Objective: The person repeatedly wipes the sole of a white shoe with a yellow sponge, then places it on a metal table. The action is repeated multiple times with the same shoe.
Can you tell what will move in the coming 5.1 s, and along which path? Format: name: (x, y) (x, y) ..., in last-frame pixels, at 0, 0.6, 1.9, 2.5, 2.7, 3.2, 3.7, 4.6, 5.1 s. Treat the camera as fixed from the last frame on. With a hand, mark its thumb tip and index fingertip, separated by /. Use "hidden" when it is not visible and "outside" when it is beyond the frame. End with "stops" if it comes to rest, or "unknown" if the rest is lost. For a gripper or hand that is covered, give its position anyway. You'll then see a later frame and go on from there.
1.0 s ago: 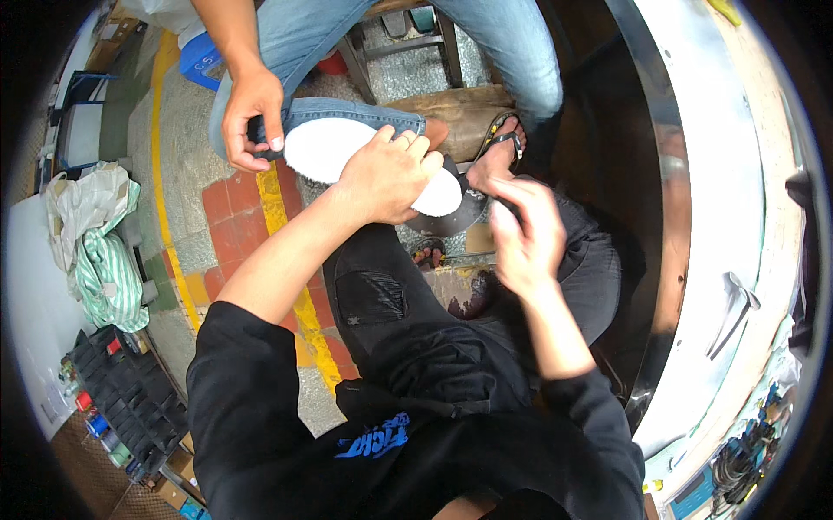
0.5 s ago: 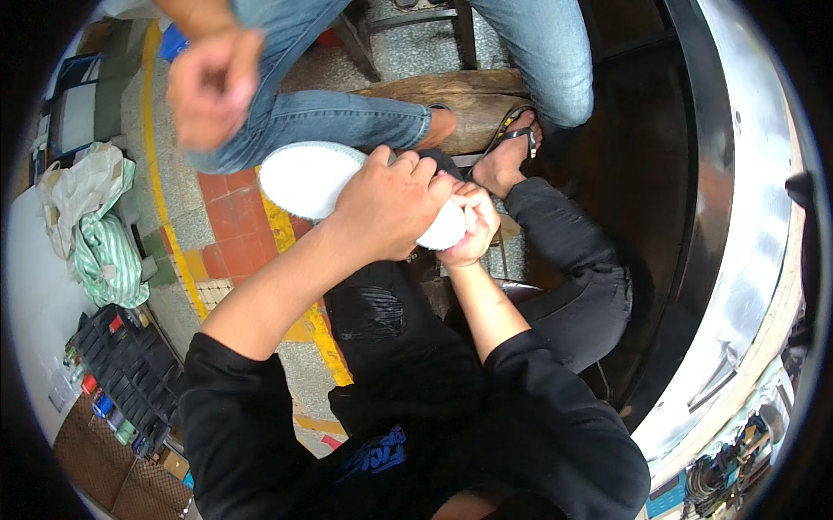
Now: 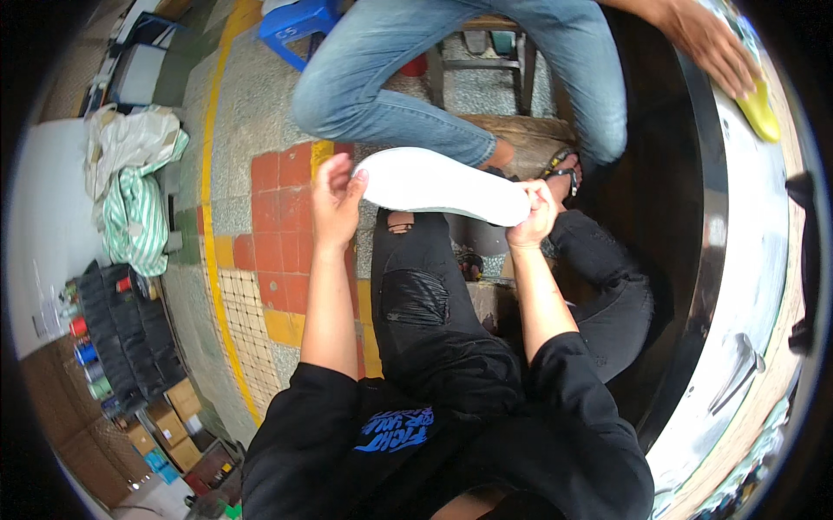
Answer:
white shoe on a yellow last: (440, 186) (447, 182) (755, 315) hidden hidden hidden hidden hidden hidden
white shoe on a yellow last: hidden hidden (509, 207) (509, 207) (509, 207) (509, 207) (509, 207) (514, 138) (518, 123)
metal shoehorn: (741, 369) (741, 369) (741, 369) (741, 369) (741, 369) (747, 264) (677, 284) (510, 224) (500, 216)
left hand: (365, 167)/(350, 149) (370, 153)/(391, 138) (538, 212)/(548, 181) (428, 231)/(425, 218) (429, 231)/(427, 219) (424, 219)/(416, 204) (429, 201)/(404, 181) (501, 135)/(498, 137) (506, 152)/(497, 149)
right hand: (532, 190)/(515, 189) (541, 192)/(525, 192) (743, 359)/(764, 358) (782, 203)/(785, 201) (731, 274)/(747, 257) (752, 278)/(769, 259) (702, 298)/(709, 276) (558, 251)/(528, 263) (506, 241)/(500, 233)

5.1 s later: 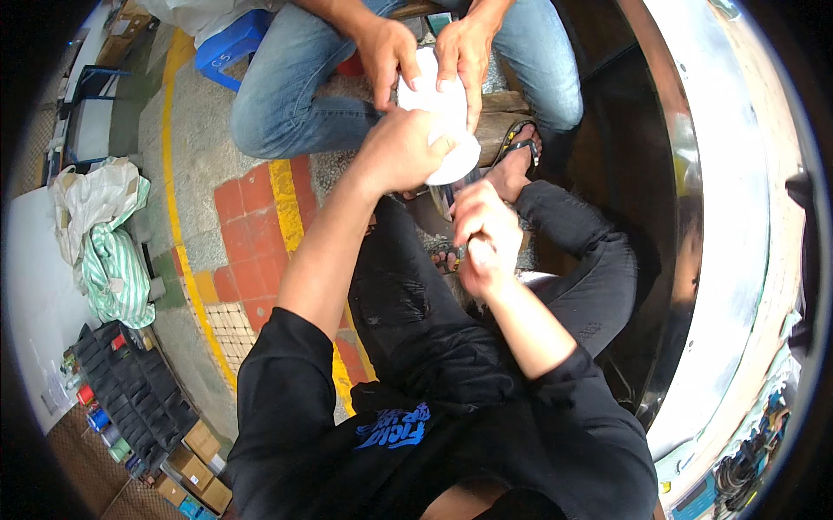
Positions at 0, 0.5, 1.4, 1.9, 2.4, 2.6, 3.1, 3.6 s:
white shoe on a yellow last: (437, 117) (443, 134) (399, 205) (420, 158) (401, 145) (376, 178) (357, 199) (469, 360)
metal shoehorn: (456, 208) (640, 260) (745, 305) (739, 322) stops
left hand: (453, 139)/(444, 137) (448, 239)/(470, 214) (452, 224)/(469, 171) (444, 228)/(459, 173) (461, 221)/(469, 185) (466, 212)/(478, 166) (322, 138)/(340, 125) (312, 102)/(390, 37)
right hand: (465, 233)/(460, 225) (456, 221)/(457, 227) (741, 317)/(748, 323) (491, 173)/(489, 155) (488, 194)/(484, 193) (491, 182)/(484, 178) (501, 166)/(461, 185) (675, 226)/(637, 142)

